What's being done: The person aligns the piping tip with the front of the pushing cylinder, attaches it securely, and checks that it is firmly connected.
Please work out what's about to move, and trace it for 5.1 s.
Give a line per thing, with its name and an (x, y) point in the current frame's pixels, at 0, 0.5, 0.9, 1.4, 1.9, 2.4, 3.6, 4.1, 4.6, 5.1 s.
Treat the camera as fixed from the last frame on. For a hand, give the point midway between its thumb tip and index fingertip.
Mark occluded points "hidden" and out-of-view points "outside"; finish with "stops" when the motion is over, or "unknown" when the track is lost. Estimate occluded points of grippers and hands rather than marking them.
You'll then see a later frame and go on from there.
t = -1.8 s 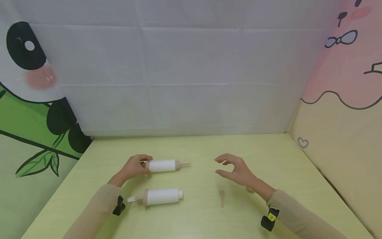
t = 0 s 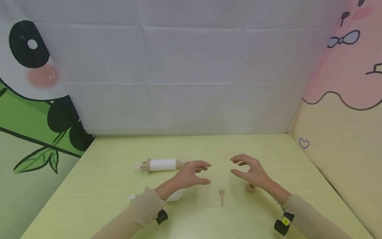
long beige piping tip: (222, 197) (222, 197) (222, 197) (222, 197) (222, 197) (223, 198) (217, 192) (210, 187) (208, 185) (209, 182)
left hand: (205, 173) (213, 183) (216, 188) (217, 191) (218, 191) (217, 191) (211, 185) (205, 179) (202, 177) (202, 174)
right hand: (226, 166) (228, 167) (233, 170) (242, 175) (246, 180) (247, 181) (244, 182) (244, 185) (243, 187) (240, 184)

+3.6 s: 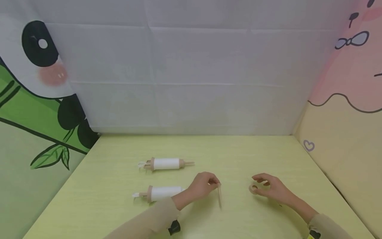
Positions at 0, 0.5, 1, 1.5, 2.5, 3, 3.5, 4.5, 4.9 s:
long beige piping tip: (220, 193) (213, 187) (211, 185) (212, 182) (212, 166) (212, 162) (214, 164) (219, 169) (220, 170)
beige coupler ring: (254, 189) (254, 189) (254, 188) (251, 186) (227, 170) (218, 169) (216, 167) (214, 169) (213, 171)
left hand: (214, 185) (208, 179) (205, 177) (205, 174) (204, 160) (204, 158) (206, 161) (208, 169) (208, 169)
right hand: (247, 183) (247, 186) (246, 188) (243, 185) (219, 170) (212, 170) (211, 168) (209, 169) (208, 170)

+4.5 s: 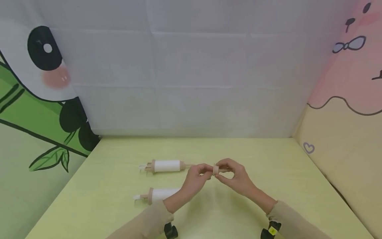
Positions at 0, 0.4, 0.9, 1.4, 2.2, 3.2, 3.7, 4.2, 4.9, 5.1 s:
white pushing cylinder with plunger: (164, 194) (164, 194) (164, 194) (164, 194) (164, 194) (170, 198) (181, 177) (186, 171) (194, 173) (194, 173)
long beige piping tip: (221, 171) (222, 172) (222, 174) (226, 175) (227, 174) (227, 176) (227, 176) (222, 175) (215, 174) (216, 173)
beige coupler ring: (215, 171) (215, 172) (216, 172) (220, 171) (220, 170) (220, 172) (219, 173) (214, 172) (207, 172) (207, 172)
left hand: (209, 171) (209, 171) (206, 170) (183, 173) (165, 191) (163, 195) (169, 179) (174, 172) (180, 173) (180, 173)

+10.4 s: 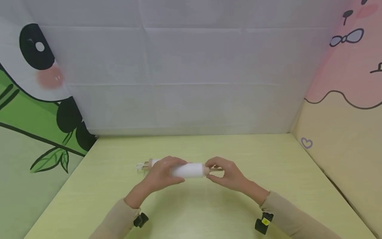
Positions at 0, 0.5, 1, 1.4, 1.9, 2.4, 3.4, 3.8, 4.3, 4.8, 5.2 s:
white pushing cylinder with plunger: (187, 171) (189, 172) (191, 177) (191, 177) (188, 176) (190, 176) (190, 178) (188, 179) (187, 179) (187, 179) (188, 182)
long beige piping tip: (216, 169) (218, 172) (220, 175) (220, 175) (217, 174) (219, 174) (219, 176) (217, 178) (216, 177) (216, 177) (216, 181)
beige coupler ring: (206, 171) (208, 172) (211, 175) (210, 176) (207, 174) (209, 175) (209, 177) (208, 178) (206, 178) (206, 178) (207, 181)
left hand: (180, 172) (182, 173) (184, 178) (183, 178) (181, 178) (183, 177) (183, 179) (181, 180) (180, 181) (180, 180) (180, 184)
right hand: (201, 172) (202, 172) (205, 175) (205, 177) (202, 176) (203, 177) (203, 179) (202, 181) (200, 180) (200, 180) (201, 183)

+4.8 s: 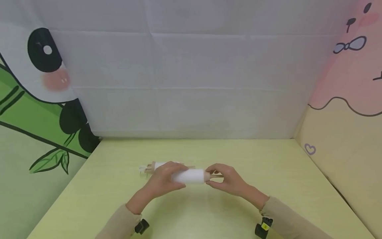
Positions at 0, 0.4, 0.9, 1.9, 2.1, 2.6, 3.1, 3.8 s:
white pushing cylinder with plunger: (189, 176) (189, 180) (189, 180) (165, 183) (163, 185) (166, 192) (167, 194) (167, 196)
long beige piping tip: (217, 176) (217, 180) (217, 179) (191, 181) (189, 184) (192, 192) (192, 195) (193, 196)
beige coupler ring: (207, 177) (208, 180) (207, 180) (182, 182) (180, 184) (184, 192) (183, 195) (184, 196)
left hand: (181, 177) (182, 181) (181, 181) (156, 183) (155, 186) (158, 192) (159, 195) (160, 197)
right hand: (201, 178) (202, 181) (202, 181) (224, 171) stops

